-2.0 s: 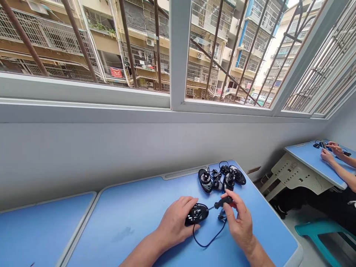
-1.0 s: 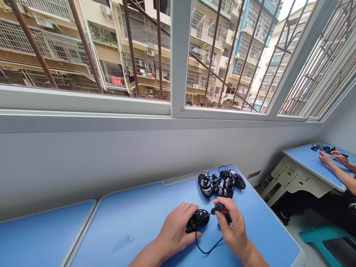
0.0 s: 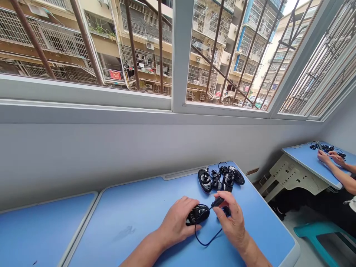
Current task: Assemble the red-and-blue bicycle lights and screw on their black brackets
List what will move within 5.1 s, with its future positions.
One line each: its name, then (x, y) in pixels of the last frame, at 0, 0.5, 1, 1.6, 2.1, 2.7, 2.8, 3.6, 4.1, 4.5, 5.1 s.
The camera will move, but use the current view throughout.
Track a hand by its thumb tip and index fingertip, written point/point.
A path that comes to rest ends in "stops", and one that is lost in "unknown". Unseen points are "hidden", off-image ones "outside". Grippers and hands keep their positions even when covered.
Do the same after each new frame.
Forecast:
black bicycle light with wired switch: (197, 214) (197, 214) (198, 216) (197, 216) (192, 223) (191, 228) (190, 228) (188, 221) (193, 214) stops
small black screwdriver: (216, 202) (218, 204) (222, 200) (226, 200) (221, 201) (215, 204) (215, 204) (219, 203) (218, 205) (211, 215) (226, 194)
left hand: (202, 227)/(200, 212) (201, 225)/(200, 212) (205, 228)/(201, 210) (187, 232)/(200, 207) (186, 253)/(195, 200) (183, 260)/(200, 214) (187, 256)/(195, 219) (187, 240)/(189, 215) (199, 230)/(194, 213) (201, 218)/(196, 214) (196, 225)/(196, 215)
right hand: (218, 206)/(217, 195) (218, 206)/(219, 196) (224, 202)/(226, 192) (227, 200)/(229, 188) (223, 201)/(225, 190) (219, 203)/(219, 192) (218, 204)/(218, 192) (222, 202)/(222, 191) (220, 205)/(220, 194) (212, 219)/(211, 207) (226, 194)/(227, 183)

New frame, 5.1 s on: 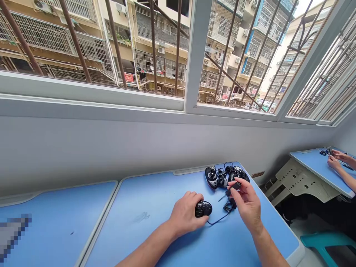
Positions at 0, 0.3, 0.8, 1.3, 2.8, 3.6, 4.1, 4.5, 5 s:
small black screwdriver: (231, 190) (219, 193) (223, 196) (221, 196) (219, 195) (219, 192) (217, 194) stops
right hand: (231, 190)/(233, 180) (221, 193)/(222, 182) (226, 197)/(227, 185) (224, 198)/(224, 186) (221, 193)/(218, 185) (220, 191)/(216, 184) (219, 194)/(217, 186) (217, 192)/(216, 184) (219, 196)/(217, 186)

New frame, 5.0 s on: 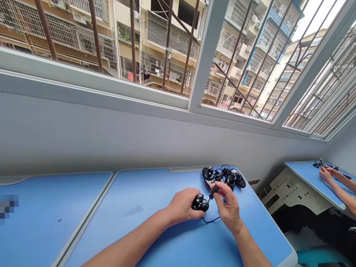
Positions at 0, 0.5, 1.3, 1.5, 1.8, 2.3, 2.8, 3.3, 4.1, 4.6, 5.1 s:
right hand: (216, 194)/(215, 184) (216, 192)/(216, 182) (218, 191)/(220, 184) (219, 193)/(218, 184) (216, 199)/(214, 188) (220, 192)/(223, 184) (215, 194)/(214, 185) (220, 191)/(220, 180) stops

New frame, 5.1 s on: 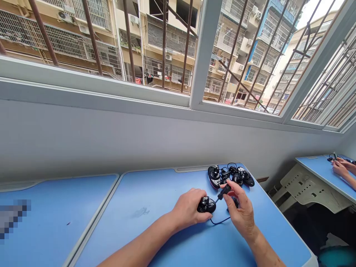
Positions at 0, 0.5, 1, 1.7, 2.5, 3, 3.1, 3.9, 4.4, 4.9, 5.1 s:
small black screwdriver: (224, 192) (225, 192) (226, 191) (223, 192) (223, 193) (221, 194) (222, 193) (227, 191) (229, 188) (225, 185) (205, 191)
left hand: (208, 215)/(205, 206) (208, 215)/(205, 205) (208, 214)/(205, 205) (207, 214)/(205, 205) (208, 214)/(205, 205) (208, 214)/(205, 206) (208, 214)/(205, 205) (208, 216)/(206, 205) (201, 218)/(203, 201) (198, 223)/(205, 204) (200, 223)/(203, 206)
right hand: (227, 195)/(227, 182) (227, 193)/(227, 183) (226, 191)/(228, 183) (227, 194)/(225, 185) (222, 194)/(227, 185) (222, 197)/(221, 186) (222, 196)/(224, 185) (229, 193)/(231, 181) (229, 189)/(232, 179) (227, 185)/(231, 174) (207, 192)/(207, 182)

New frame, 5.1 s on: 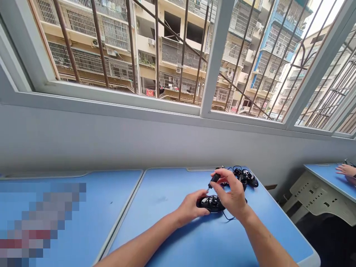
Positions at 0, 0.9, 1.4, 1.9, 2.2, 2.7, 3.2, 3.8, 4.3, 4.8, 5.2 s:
black bicycle light with wired switch: (211, 203) (208, 209) (205, 204) (202, 202) (204, 200) (200, 206) stops
small black screwdriver: (213, 181) (210, 191) (218, 185) (214, 185) (226, 178) (222, 179) (217, 183) (216, 186) (215, 188) stops
left hand: (208, 213)/(210, 200) (207, 219)/(209, 212) (195, 206)/(203, 193) (203, 211)/(205, 194) (207, 206)/(202, 188) (198, 214)/(203, 198) (197, 216)/(203, 205) stops
right hand: (215, 182)/(214, 173) (212, 192)/(211, 184) (218, 185)/(217, 178) (213, 186)/(214, 180) (225, 178)/(226, 171) (223, 178)/(224, 171) (219, 185)/(217, 176) (217, 187)/(215, 179) (218, 191)/(212, 183) (215, 185)/(215, 183) (216, 188)/(216, 184)

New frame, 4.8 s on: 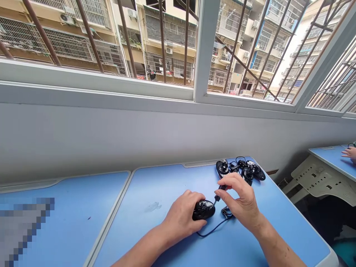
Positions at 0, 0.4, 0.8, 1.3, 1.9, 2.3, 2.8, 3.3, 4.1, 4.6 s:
right hand: (219, 189)/(217, 186) (220, 190)/(219, 186) (219, 195)/(217, 191) (212, 196)/(213, 189) (218, 192)/(215, 184) (215, 193)/(214, 187) (213, 195)/(212, 187) (216, 195)/(213, 188) stops

